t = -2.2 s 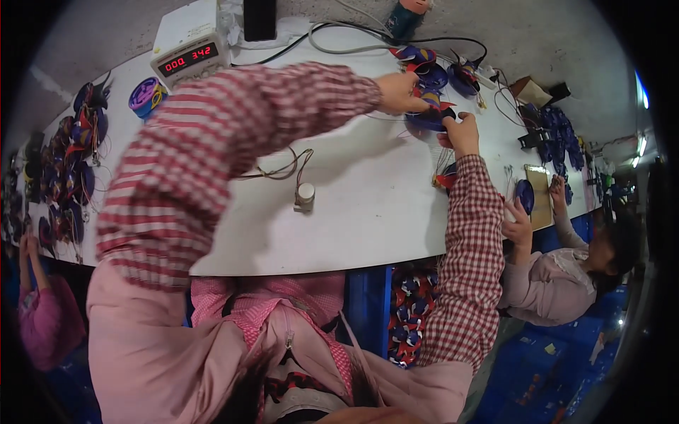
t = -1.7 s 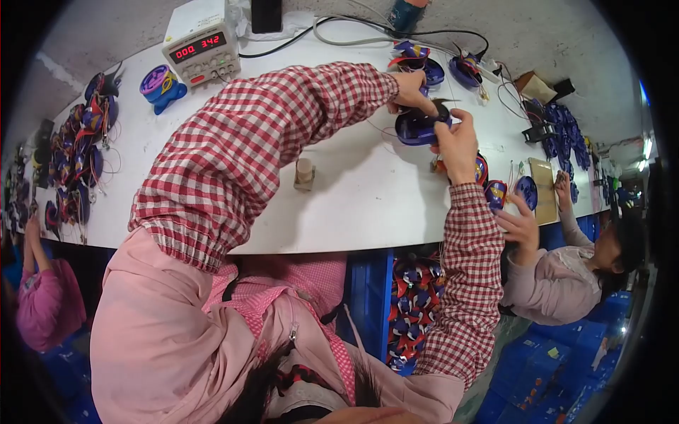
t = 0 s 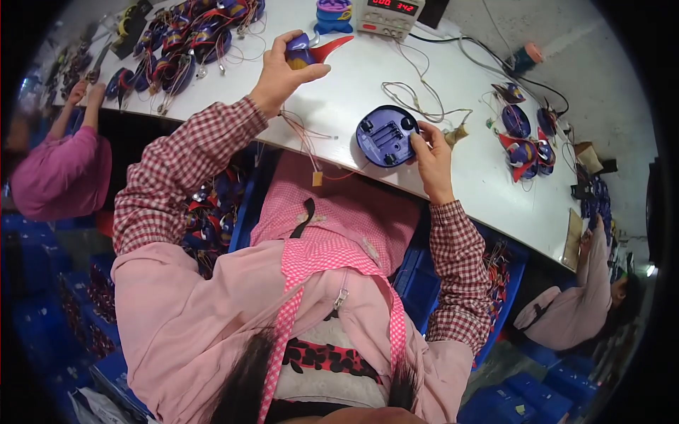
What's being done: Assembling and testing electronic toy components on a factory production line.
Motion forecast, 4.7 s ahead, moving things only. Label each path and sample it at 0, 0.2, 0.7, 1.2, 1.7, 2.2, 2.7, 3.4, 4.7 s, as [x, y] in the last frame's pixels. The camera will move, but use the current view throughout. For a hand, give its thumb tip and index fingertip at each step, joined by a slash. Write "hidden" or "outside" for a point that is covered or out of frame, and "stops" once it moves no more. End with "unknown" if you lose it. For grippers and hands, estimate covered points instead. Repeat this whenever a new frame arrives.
round blue toy base: [386, 136] [387, 135] [390, 112] [389, 110] [384, 115] [382, 117] [363, 85] stops
wire harness with circuit boards and speaker: [306, 140] [303, 131] [274, 100] [274, 100] [274, 100] [274, 100] [274, 100] [306, 106] [283, 107]
wired test plug with cylindrical handle: [456, 136] [456, 136] [456, 136] [449, 106] [401, 106] [398, 115] [391, 106] stops
left hand: [324, 66]/[304, 35] [319, 69]/[295, 35] [311, 62]/[291, 31] [379, 92]/[373, 83] [379, 99]/[374, 96] [382, 99]/[376, 98] [292, 91]/[297, 76] [278, 105]/[273, 96] [260, 170]/[262, 162]
right hand: [415, 134]/[414, 124] [409, 121]/[409, 112] [437, 137]/[452, 123] [448, 103]/[448, 102] [395, 109]/[405, 101] [393, 121]/[402, 118] [386, 140]/[394, 124] [354, 109]/[358, 107] [306, 102]/[311, 83]

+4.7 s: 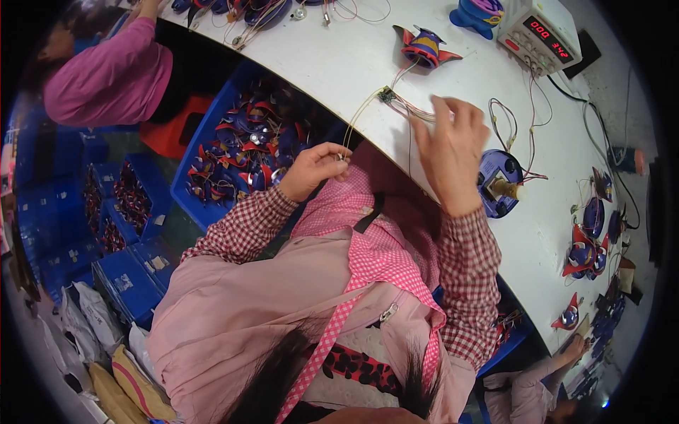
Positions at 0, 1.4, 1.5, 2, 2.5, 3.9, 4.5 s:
wire harness with circuit boards and speaker: [390, 101] [391, 93] [391, 93] [408, 119] [402, 119] stops
left hand: [343, 166]/[348, 154] [347, 159]/[355, 151] [349, 159]/[356, 151] [362, 161]/[371, 153] [405, 165]/[415, 165] [407, 165]/[403, 179] [411, 170]/[407, 181]
right hand: [421, 121]/[435, 103] [387, 98]/[399, 96] [387, 98]/[399, 96] [460, 149]/[465, 138] [451, 160]/[455, 151] [414, 186]/[420, 180] [417, 182]/[424, 180]

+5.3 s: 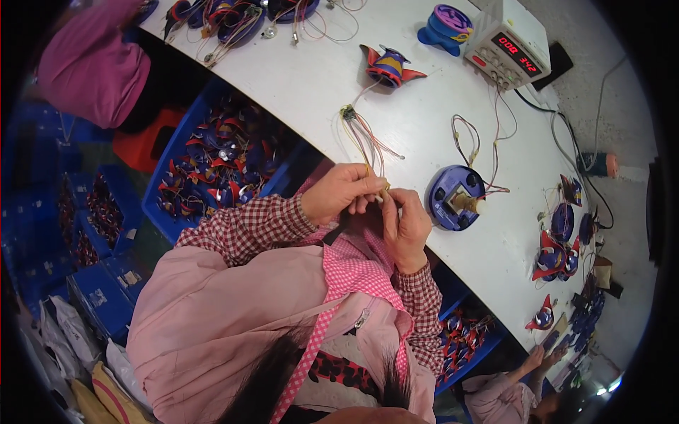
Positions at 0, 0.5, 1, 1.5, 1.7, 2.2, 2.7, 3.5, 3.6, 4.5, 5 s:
purple toy figure with red cape: [388, 67] [388, 67] [388, 67] [388, 67] [391, 64] [402, 60] [444, 131] [466, 164] [434, 140] [200, 161] hidden
round blue toy base: [456, 197] [456, 197] [469, 192] [462, 210] [458, 204] [458, 204] [458, 204] [446, 201] [424, 187] [220, 194] hidden
wire harness with circuit boards and speaker: [363, 138] [385, 147] [385, 147] [385, 147] [385, 147] [369, 106] [436, 199] [382, 221] [350, 214] [209, 220] hidden
wired test plug with cylindrical handle: [466, 202] [466, 202] [474, 205] [510, 222] [508, 221] [514, 220] stops
left hand: [379, 182]/[380, 191] [379, 222]/[383, 175] [445, 225]/[466, 165] [440, 223]/[464, 162] [406, 94]/[372, 50] [413, 63]/[371, 36] [441, 146]/[450, 121] [456, 199]/[467, 156] [431, 169]/[441, 124] [207, 167]/[199, 157] [199, 181]/[187, 171]
right hand: [386, 197]/[392, 193] [461, 228]/[479, 219] [457, 197]/[469, 194] [516, 215]/[517, 214] [524, 218]/[527, 216] [366, 107]/[384, 102] [474, 172]/[470, 179] [483, 172]/[494, 165] [476, 153]/[478, 141] [398, 174]/[408, 166] [438, 212]/[453, 202]

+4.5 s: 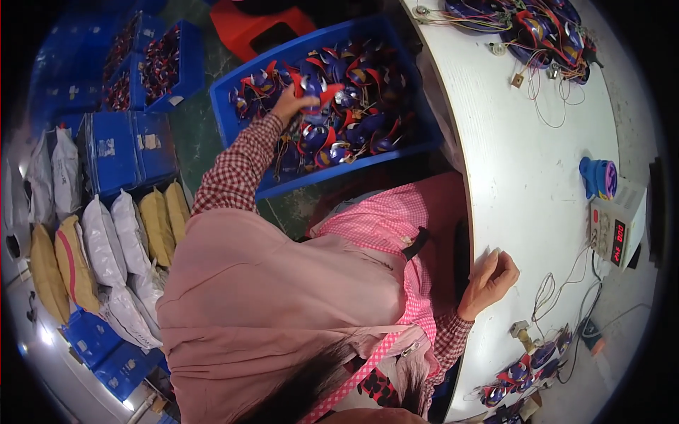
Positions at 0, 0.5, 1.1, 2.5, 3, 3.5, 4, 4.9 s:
wired test plug with cylindrical handle: [522, 334] [522, 334] [522, 334] [522, 334] [522, 334] [522, 334] [528, 342] [511, 322]
purple toy figure with red cape: [517, 373] [517, 373] [516, 388] outside [552, 277] [555, 199] [557, 213] [557, 213]
round blue toy base: hidden hidden [508, 380] outside [513, 321] [505, 299] stops
wire harness with circuit boards and speaker: hidden hidden hidden outside [503, 304] [495, 316] stops
left hand: [317, 98]/[311, 81] [297, 105]/[288, 86] [502, 391]/[528, 380] outside [534, 242]/[566, 268] [535, 180]/[555, 199] [522, 288]/[528, 276] [523, 285]/[527, 282]
right hand: [493, 255]/[502, 253] [497, 306]/[511, 308] [514, 389]/[517, 387] outside [527, 339]/[528, 338] [516, 325]/[519, 325] [531, 340]/[532, 334] [507, 315]/[514, 320]

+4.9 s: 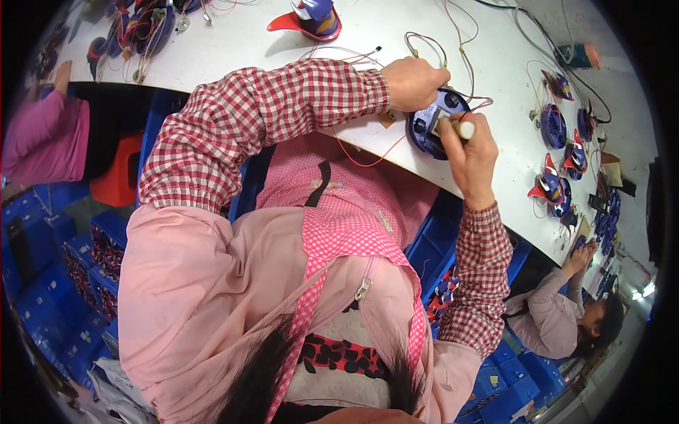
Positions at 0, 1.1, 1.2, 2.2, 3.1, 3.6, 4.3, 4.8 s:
wire harness with circuit boards and speaker: [371, 143] [337, 84] [339, 84] [339, 85] [328, 87] [324, 87] [319, 88] [316, 85]
left hand: [434, 88]/[436, 81] [308, 77]/[311, 64] [307, 77]/[309, 66] [307, 142]/[290, 118] [309, 136]/[292, 117] [302, 167]/[314, 164] [341, 130]/[339, 138] [348, 127]/[345, 136]
right hand: [444, 125]/[456, 121] [395, 131]/[400, 111] [397, 129]/[402, 109] [388, 117]/[396, 105] [376, 111]/[374, 110] [375, 128]/[373, 113] [359, 146]/[362, 135] [362, 143]/[365, 136]

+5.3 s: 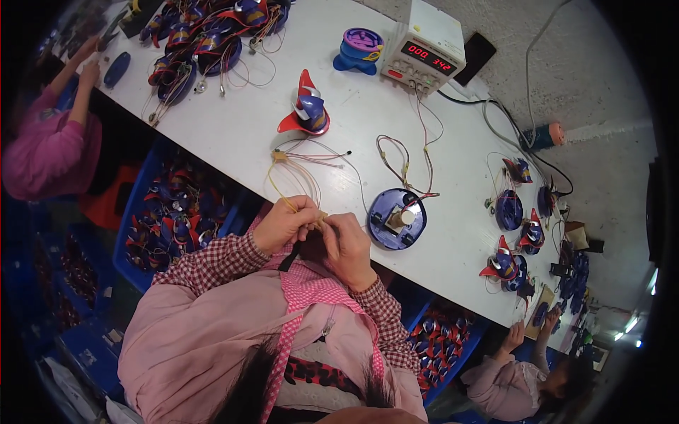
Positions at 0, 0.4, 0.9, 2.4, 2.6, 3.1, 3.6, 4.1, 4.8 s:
purple toy figure with red cape: [308, 110] [308, 110] [308, 110] [305, 110] [314, 103] [316, 106] [360, 153] [347, 167] [393, 215]
round blue toy base: [397, 219] [397, 219] [397, 219] [397, 219] [397, 219] [397, 219] [397, 219] [397, 219] [390, 233]
wire harness with circuit boards and speaker: [297, 173] [297, 176] [310, 175] [310, 175] [341, 160] [324, 149] [339, 199] [331, 209] [381, 264]
right hand: [326, 226]/[329, 221] [325, 226]/[329, 220] [401, 244]/[415, 234] [336, 209]/[353, 181] [289, 171]/[297, 152] [330, 163]/[330, 155] [334, 208]/[350, 183] [335, 222]/[347, 204] [425, 208]/[436, 210]

